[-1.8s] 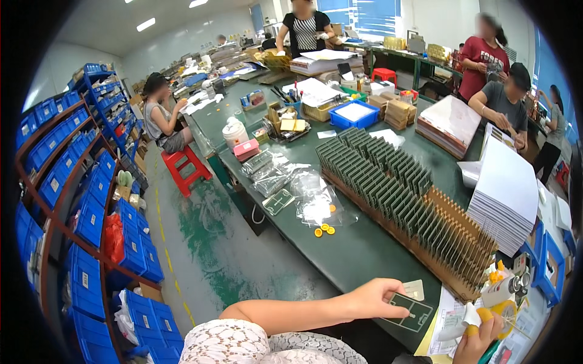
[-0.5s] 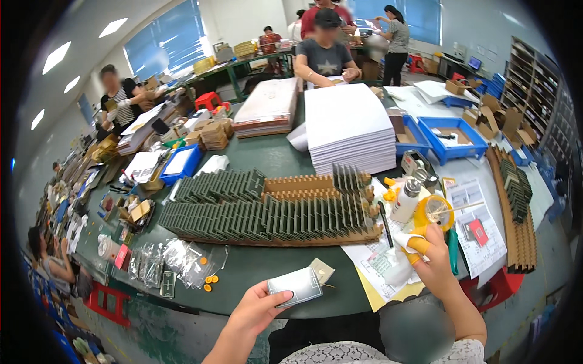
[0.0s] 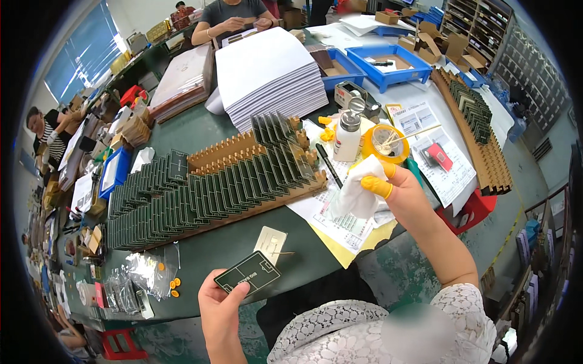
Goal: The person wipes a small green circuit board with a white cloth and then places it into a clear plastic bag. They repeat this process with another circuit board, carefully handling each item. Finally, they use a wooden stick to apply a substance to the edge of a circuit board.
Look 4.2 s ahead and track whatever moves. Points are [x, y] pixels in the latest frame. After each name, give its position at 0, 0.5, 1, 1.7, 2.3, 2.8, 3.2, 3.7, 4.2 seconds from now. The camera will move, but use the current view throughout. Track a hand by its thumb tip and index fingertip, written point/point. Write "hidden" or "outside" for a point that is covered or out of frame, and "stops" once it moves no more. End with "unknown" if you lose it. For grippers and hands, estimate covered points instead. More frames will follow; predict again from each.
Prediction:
green card with football pitch print and cream back: [248, 275] [250, 275] [267, 273] [287, 273] [285, 275] [283, 276] [281, 276] [278, 274] [277, 272]
white wiping cloth: [358, 188] [359, 197] [365, 214] [356, 218] [351, 213] [357, 195] [369, 198] [374, 140] [370, 143]
left hand: [246, 285]/[235, 273] [248, 285]/[236, 273] [265, 282]/[253, 265] [284, 281]/[273, 265] [281, 284]/[271, 266] [280, 286]/[269, 267] [277, 285]/[265, 268] [276, 283]/[263, 266] [274, 279]/[268, 262]
right hand: [365, 182]/[354, 171] [368, 197]/[351, 169] [395, 213]/[390, 196] [369, 205]/[372, 199] [370, 199]/[366, 199] [374, 191]/[376, 186] [368, 176]/[367, 173] [375, 126]/[362, 117] [374, 128]/[357, 116]

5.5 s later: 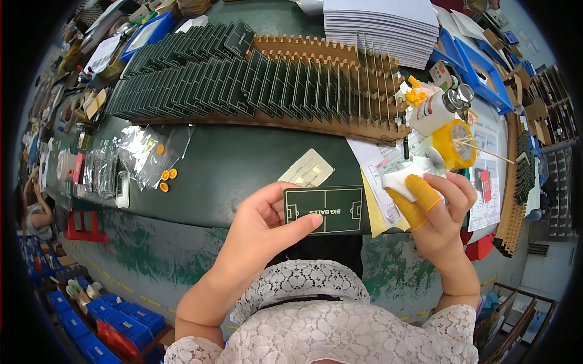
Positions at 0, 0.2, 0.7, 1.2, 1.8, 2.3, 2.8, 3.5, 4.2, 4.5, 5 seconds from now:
green card with football pitch print and cream back: [323, 210] [328, 213] [334, 213] [330, 201] [333, 216] [330, 224] [347, 238] [341, 206] [287, 188] [291, 192] [314, 211]
white wiping cloth: [405, 180] [408, 180] [415, 173] [415, 169] [421, 173] [411, 187] [433, 182] [433, 182] [427, 185] [409, 181] [427, 210]
left hand: [318, 219]/[312, 195] [322, 219]/[315, 197] [327, 221]/[328, 195] [321, 202]/[329, 192] [317, 233]/[325, 236] [319, 238]/[324, 245] [332, 253]/[336, 257] [333, 217]/[326, 195] [277, 192]/[265, 194] [283, 193]/[268, 194] [307, 215]/[296, 209]
right hand: [401, 201]/[405, 190] [407, 202]/[408, 189] [412, 198]/[409, 181] [423, 190]/[415, 169] [417, 181]/[422, 159] [414, 183]/[416, 165] [369, 222]/[359, 161] [363, 204]/[369, 147] [392, 181]/[402, 169] [421, 183]/[421, 178] [448, 204]/[445, 185]

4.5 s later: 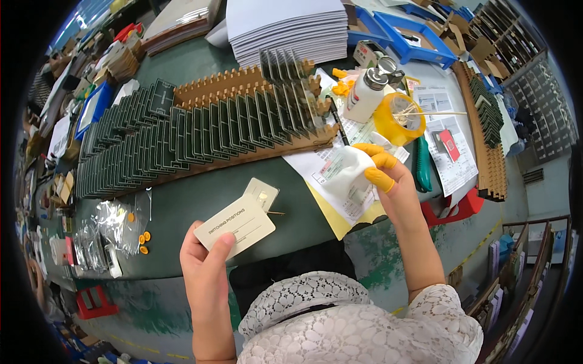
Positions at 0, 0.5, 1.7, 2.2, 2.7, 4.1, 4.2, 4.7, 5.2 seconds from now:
green card with football pitch print and cream back: [235, 227] [256, 240] [289, 258] [264, 250] [249, 243] [241, 229] [240, 226] [245, 222] [282, 252]
white wiping cloth: [351, 177] [367, 205] [294, 209] [313, 196] [322, 184] [328, 177] [329, 181] [341, 180] [319, 190]
left hand: [227, 232]/[217, 235] [252, 245]/[242, 242] [287, 262]/[285, 251] [257, 253]/[257, 232] [243, 244]/[238, 234] [230, 230]/[233, 215] [231, 230]/[234, 215] [240, 228]/[229, 205] [277, 254]/[276, 245]
right hand: [365, 175]/[364, 169] [388, 191]/[381, 171] [309, 233]/[312, 229] [321, 199]/[309, 179] [333, 210]/[321, 204] [339, 193]/[324, 184] [342, 195]/[325, 182] [349, 190]/[340, 177] [325, 210]/[324, 194]

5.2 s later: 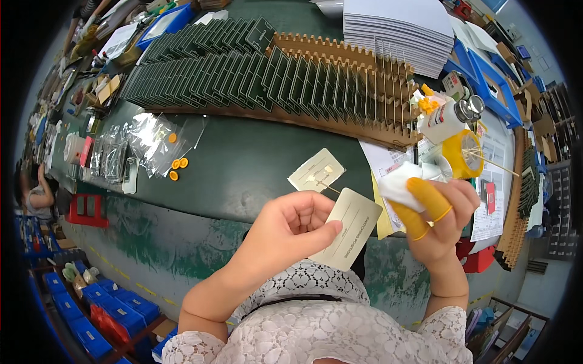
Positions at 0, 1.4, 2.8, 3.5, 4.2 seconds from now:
green card with football pitch print and cream back: [344, 229] [343, 249] [339, 204] [340, 202] [329, 208]
white wiping cloth: [403, 185] [364, 205] [404, 195] [429, 196] [429, 196]
left hand: [340, 230]/[340, 221] [342, 239]/[343, 230] [330, 200]/[333, 190] [331, 198]/[331, 188] [315, 211]/[309, 208]
right hand: [396, 206]/[407, 190] [373, 232]/[374, 221] [412, 195]/[416, 170] [400, 199]/[401, 162] [408, 194]/[408, 160]

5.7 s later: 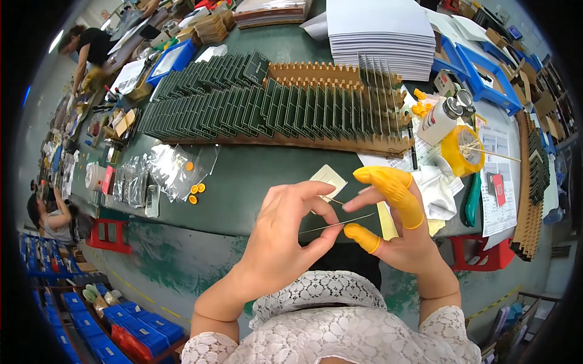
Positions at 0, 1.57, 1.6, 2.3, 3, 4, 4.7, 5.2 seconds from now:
green card with football pitch print and cream back: [337, 224] [255, 45] [250, 43] [261, 62] [260, 68] stops
white wiping cloth: [430, 193] [430, 193] [430, 193] [430, 193] [430, 193] [411, 194] [454, 187] [469, 130]
left hand: [329, 227]/[326, 189] [261, 66]/[246, 73] [251, 47]/[235, 55] [263, 66]/[251, 68] [175, 99]/[297, 83] [233, 203]/[192, 167] [207, 198]/[189, 165] [229, 220]/[288, 182]
right hand: [353, 234]/[365, 177] [419, 202]/[462, 180] [423, 196]/[466, 175] [423, 186]/[449, 165] [424, 184]/[441, 162] [415, 202]/[419, 191] [475, 181]/[468, 172] [464, 118]/[468, 111]

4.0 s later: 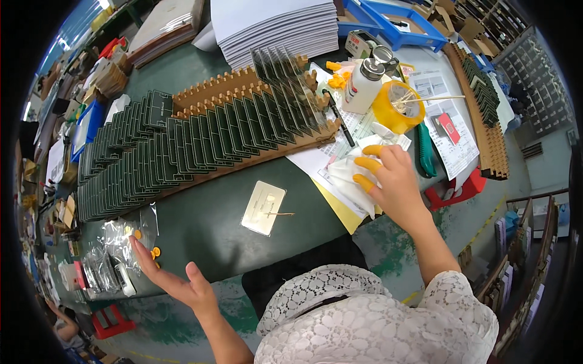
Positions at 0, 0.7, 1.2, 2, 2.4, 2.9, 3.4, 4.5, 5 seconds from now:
white wiping cloth: [357, 177] [402, 158] [400, 87] [390, 98] [294, 253] [291, 246] [317, 210] [342, 188] [342, 188]
left hand: [185, 263]/[135, 244] [161, 268]/[133, 241] [184, 293]/[225, 219] [175, 254]/[286, 224] [228, 244]/[333, 234] [227, 246]/[330, 239] [221, 264]/[309, 243] [118, 266]/[110, 278] [116, 266]/[95, 271]
right hand: [365, 179]/[366, 168] [423, 138]/[413, 131] [389, 75]/[392, 66] [395, 81]/[382, 65] [336, 268]/[332, 265] [329, 274]/[332, 270] [358, 195]/[338, 194] [289, 262]/[276, 257] [286, 260]/[273, 258]

